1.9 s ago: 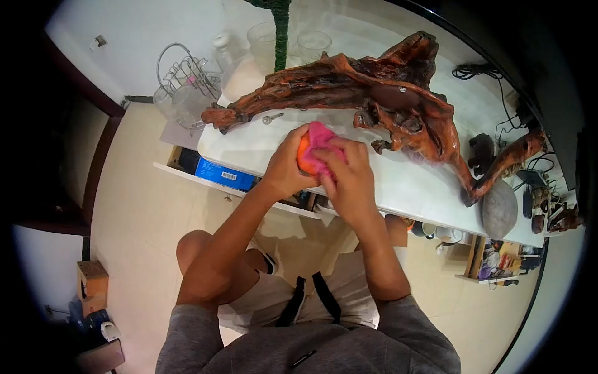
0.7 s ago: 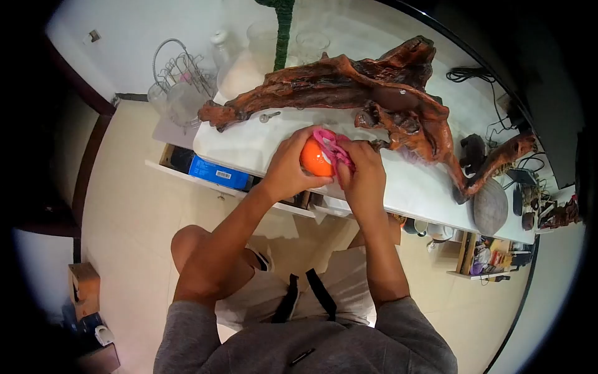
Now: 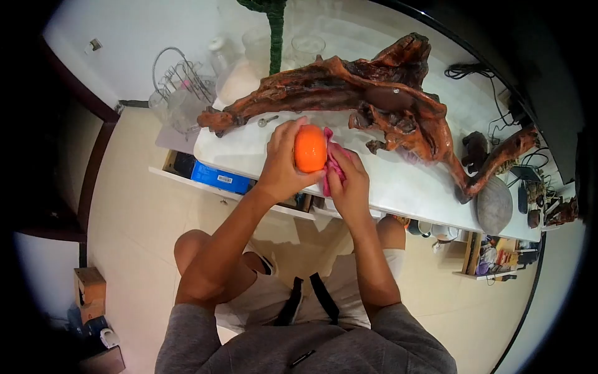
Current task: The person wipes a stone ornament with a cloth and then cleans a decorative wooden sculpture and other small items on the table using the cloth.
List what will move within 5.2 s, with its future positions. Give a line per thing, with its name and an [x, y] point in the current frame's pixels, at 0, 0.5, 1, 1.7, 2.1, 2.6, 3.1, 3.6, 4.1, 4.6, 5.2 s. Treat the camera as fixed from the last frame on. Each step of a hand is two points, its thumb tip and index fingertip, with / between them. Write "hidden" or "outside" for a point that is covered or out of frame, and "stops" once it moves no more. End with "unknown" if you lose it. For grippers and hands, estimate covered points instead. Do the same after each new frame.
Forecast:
orange persimmon-shaped ceramic jar: [310, 149] [313, 148] [314, 157] [316, 156] [316, 152] [331, 129] [327, 117] stops
pink cloth: [332, 165] [342, 156] [347, 154] [340, 165] [341, 164] [351, 150] [337, 159] [352, 183] [434, 147] [354, 131] [365, 148]
left hand: [320, 172]/[302, 120] [316, 172]/[313, 134] [315, 183]/[327, 144] [320, 179]/[311, 129] [319, 173]/[307, 124] [323, 160]/[318, 135] [319, 152]/[319, 132] [328, 156]/[335, 144] [362, 137]/[380, 107] [338, 137]/[341, 118] [332, 132]/[340, 120]
right hand: [331, 170]/[330, 145] [347, 154]/[348, 146] [347, 153]/[355, 140] [342, 171]/[344, 153] [342, 170]/[342, 152] [352, 147]/[356, 135] [340, 157]/[345, 133] [347, 195]/[359, 175] [421, 156]/[430, 146] [350, 163]/[355, 139] [366, 174]/[371, 152]

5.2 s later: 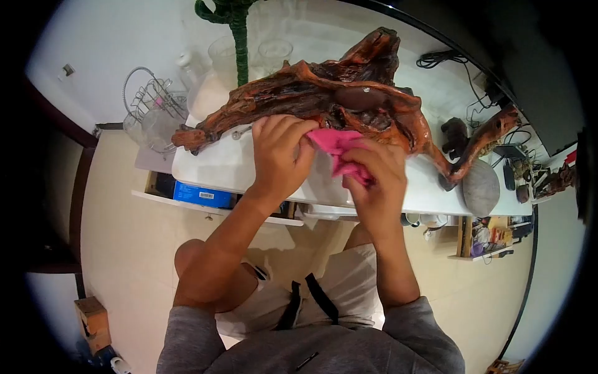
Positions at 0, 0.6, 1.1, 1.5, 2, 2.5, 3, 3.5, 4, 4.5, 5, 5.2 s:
pink cloth: [340, 151] [354, 179] [361, 171] [277, 182] [210, 124] [238, 100] [297, 129] [418, 108] [383, 104] [403, 102] [429, 104] [402, 112]
left hand: [306, 139]/[312, 126] [312, 132]/[325, 116] [306, 138]/[322, 119] [238, 125]/[242, 111] [199, 121]/[195, 103] [188, 115]/[204, 95] [251, 116]/[253, 93] [345, 147]/[358, 98] [340, 134]/[338, 75] [343, 138]/[324, 64] [342, 137]/[339, 81] [342, 137]/[345, 85]
right hand: [344, 177]/[347, 155] [346, 192]/[355, 174] [349, 182]/[355, 167] [274, 193]/[271, 176] [215, 150]/[205, 138] [243, 113]/[234, 102] [303, 152]/[288, 135] [417, 124]/[423, 108] [380, 127]/[380, 111] [393, 120]/[399, 104] [429, 116]/[428, 102] [402, 128]/[403, 117]

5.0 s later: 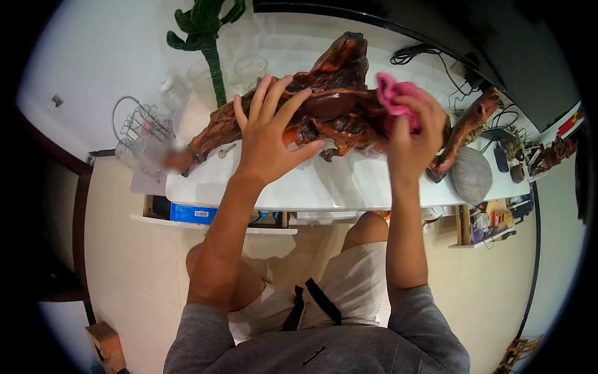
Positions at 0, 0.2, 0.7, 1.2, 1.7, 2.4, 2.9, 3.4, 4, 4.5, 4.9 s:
pink cloth: [399, 102] [375, 114] [380, 121] [389, 133] [401, 141] [364, 141] [368, 154] [393, 146] [422, 151] [425, 166] [426, 166]
right hand: [401, 114]/[397, 100] [377, 129]/[376, 118] [382, 134]/[383, 125] [391, 146]/[390, 137] [402, 153]/[403, 142] [360, 158]/[360, 148] [357, 167]/[359, 164] [388, 154]/[390, 146] [417, 159]/[420, 149] [421, 172]/[423, 166] [426, 177]/[427, 170]

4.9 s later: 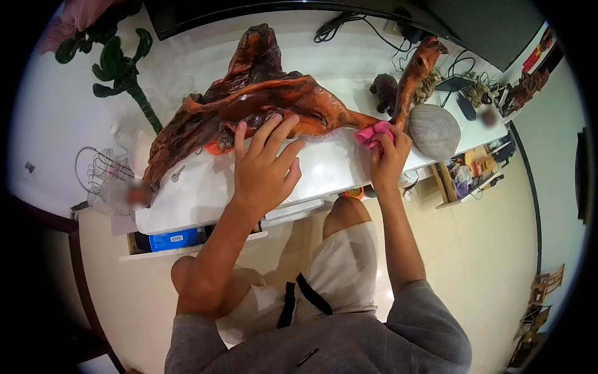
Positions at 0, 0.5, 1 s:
pink cloth: [376, 135] [252, 179] [245, 179]
left hand: [290, 161]/[300, 148] [240, 190]/[242, 177] [231, 197]/[231, 181]
right hand: [379, 146]/[377, 139] [251, 204]/[242, 182] [255, 200]/[254, 187]

